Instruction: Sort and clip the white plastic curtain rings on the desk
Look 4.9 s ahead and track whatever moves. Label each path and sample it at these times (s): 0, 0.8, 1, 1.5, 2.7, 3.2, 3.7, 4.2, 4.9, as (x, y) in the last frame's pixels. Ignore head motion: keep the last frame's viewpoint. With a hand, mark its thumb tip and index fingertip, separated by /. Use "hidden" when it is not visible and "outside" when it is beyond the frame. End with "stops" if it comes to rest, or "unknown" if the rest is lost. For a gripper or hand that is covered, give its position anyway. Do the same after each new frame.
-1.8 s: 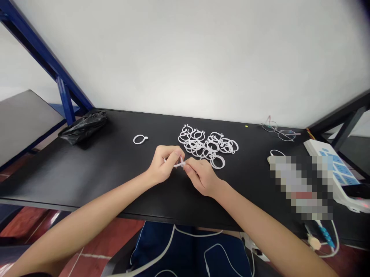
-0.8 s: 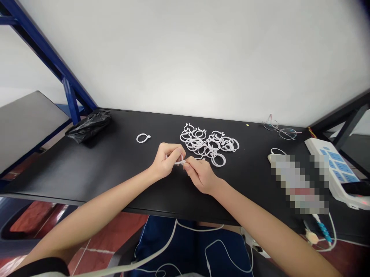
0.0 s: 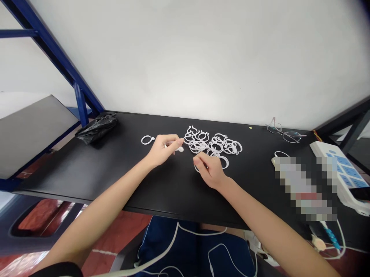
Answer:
white plastic curtain ring: (173, 146) hidden hidden hidden (153, 140) stops
white plastic curtain ring: (199, 167) (199, 167) (199, 167) (199, 167) (202, 162) (192, 151) (190, 149) (187, 149) (185, 152)
left hand: (184, 140)/(179, 151) (164, 133)/(157, 135) (164, 133)/(157, 134) (175, 136)/(173, 135) (199, 163)/(195, 167) (188, 144)/(188, 154) (188, 141)/(185, 153) (185, 137)/(181, 151) (184, 138)/(192, 148)
right hand: (194, 159)/(197, 167) (193, 157)/(201, 166) (189, 161)/(196, 168) (191, 158)/(197, 167) (208, 147)/(208, 155) (209, 151)/(205, 146) (204, 154)/(202, 151) (199, 157)/(196, 156) (195, 161)/(193, 164)

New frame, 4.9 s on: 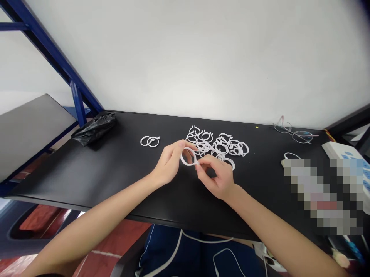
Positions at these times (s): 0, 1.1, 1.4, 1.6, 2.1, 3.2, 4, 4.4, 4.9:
white plastic curtain ring: (188, 156) (185, 159) (185, 161) (184, 162) (185, 154) (167, 146) (164, 142) stops
left hand: (187, 140)/(196, 150) (182, 145)/(192, 159) (180, 147)/(190, 163) (181, 146)/(190, 162) (186, 138)/(193, 156) (174, 141)/(171, 141) (160, 139)/(165, 137) (158, 139)/(165, 135) (165, 137)/(171, 136)
right hand: (199, 166)/(197, 168) (191, 171)/(196, 180) (191, 173)/(196, 185) (190, 173)/(196, 185) (184, 185)/(207, 183) (183, 179)/(201, 184) (186, 177)/(193, 182) (191, 166)/(188, 160) (205, 152)/(199, 152)

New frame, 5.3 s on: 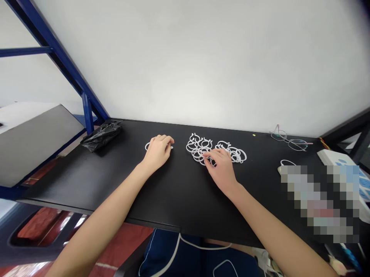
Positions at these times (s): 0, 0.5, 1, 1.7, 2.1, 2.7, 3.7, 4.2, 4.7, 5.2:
white plastic curtain ring: hidden hidden (198, 153) (182, 152) (181, 145) (184, 149) (190, 155) (187, 157) (186, 161) (187, 164)
white plastic curtain ring: hidden hidden (198, 150) (190, 161) (190, 162) (200, 155) hidden hidden hidden hidden
left hand: (168, 145)/(173, 145) (182, 149)/(185, 146) (194, 162)/(197, 158) (187, 146)/(185, 148) (184, 143)/(183, 148) (183, 142)/(181, 152) (187, 145)/(187, 155) (195, 163)/(195, 151) (196, 168)/(192, 157) (196, 171)/(192, 160)
right hand: (206, 157)/(203, 157) (207, 156)/(203, 159) (202, 162)/(199, 164) (194, 171)/(193, 175) (194, 172)/(191, 173) (210, 155)/(205, 155) (199, 162)/(197, 158) (198, 163)/(196, 162) (198, 166)/(196, 168) (198, 168)/(202, 177)

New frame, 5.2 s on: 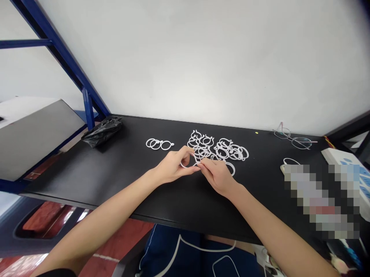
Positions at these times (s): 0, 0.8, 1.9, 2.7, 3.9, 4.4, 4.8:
white plastic curtain ring: (188, 160) (189, 162) (163, 151) stops
white plastic curtain ring: hidden hidden (193, 144) (193, 144) (182, 139) (194, 151) (195, 150)
left hand: (198, 168)/(193, 156) (199, 172)/(193, 157) (169, 145)/(163, 146) (185, 152)/(186, 149) (188, 152)/(190, 147) (195, 155)/(193, 153) (191, 148)/(190, 146)
right hand: (199, 164)/(203, 174) (201, 167)/(210, 180) (204, 164)/(203, 175) (196, 162)/(194, 165) (198, 160)/(197, 155) (201, 156)/(199, 147) (202, 155)/(199, 151)

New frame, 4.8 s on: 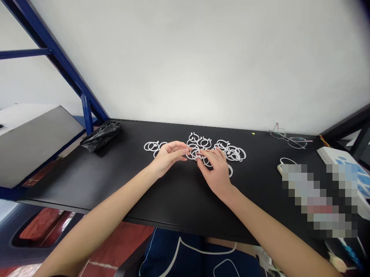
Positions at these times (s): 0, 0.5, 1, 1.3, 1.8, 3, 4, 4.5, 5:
white plastic curtain ring: (192, 152) (192, 152) (189, 154) (187, 156) (184, 162) (181, 162) (180, 165) (171, 147) (163, 145)
left hand: (188, 151)/(187, 148) (188, 149)/(188, 146) (189, 149)/(192, 146) (195, 159)/(195, 153) (195, 169)/(191, 160) (193, 164)/(187, 162) (193, 163)/(186, 166) (182, 151)/(174, 146) (169, 145)/(164, 145)
right hand: (200, 157)/(196, 153) (199, 159)/(194, 158) (197, 161)/(193, 161) (195, 163)/(190, 164) (192, 168)/(189, 166) (192, 168)/(191, 172) (190, 170)/(192, 179) (196, 166)/(197, 172) (195, 164)/(195, 169)

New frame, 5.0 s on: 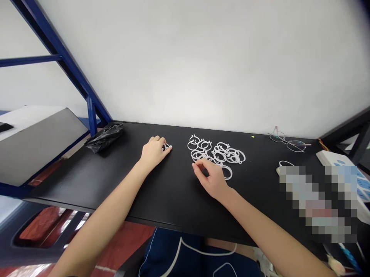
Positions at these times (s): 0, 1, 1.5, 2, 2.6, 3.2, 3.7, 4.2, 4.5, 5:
white plastic curtain ring: (197, 155) (197, 155) (192, 156) (191, 158) (185, 155) (186, 159) (187, 162) (187, 165) (187, 165) (184, 165)
left hand: (170, 147)/(166, 146) (177, 147)/(176, 146) (188, 159)/(192, 143) (191, 164)/(195, 153) (191, 161)/(191, 152) (192, 168)/(194, 160) (197, 168)/(194, 166) (194, 157)/(190, 169) (193, 156)/(190, 169) (195, 161)/(189, 172)
right hand: (196, 165)/(196, 170) (198, 161)/(195, 161) (193, 170)/(186, 166) (189, 176)/(185, 168) (198, 163)/(192, 157) (196, 164)/(194, 165) (196, 163)/(197, 170) (193, 166)/(199, 177) (193, 167)/(197, 178) (191, 169)/(197, 179)

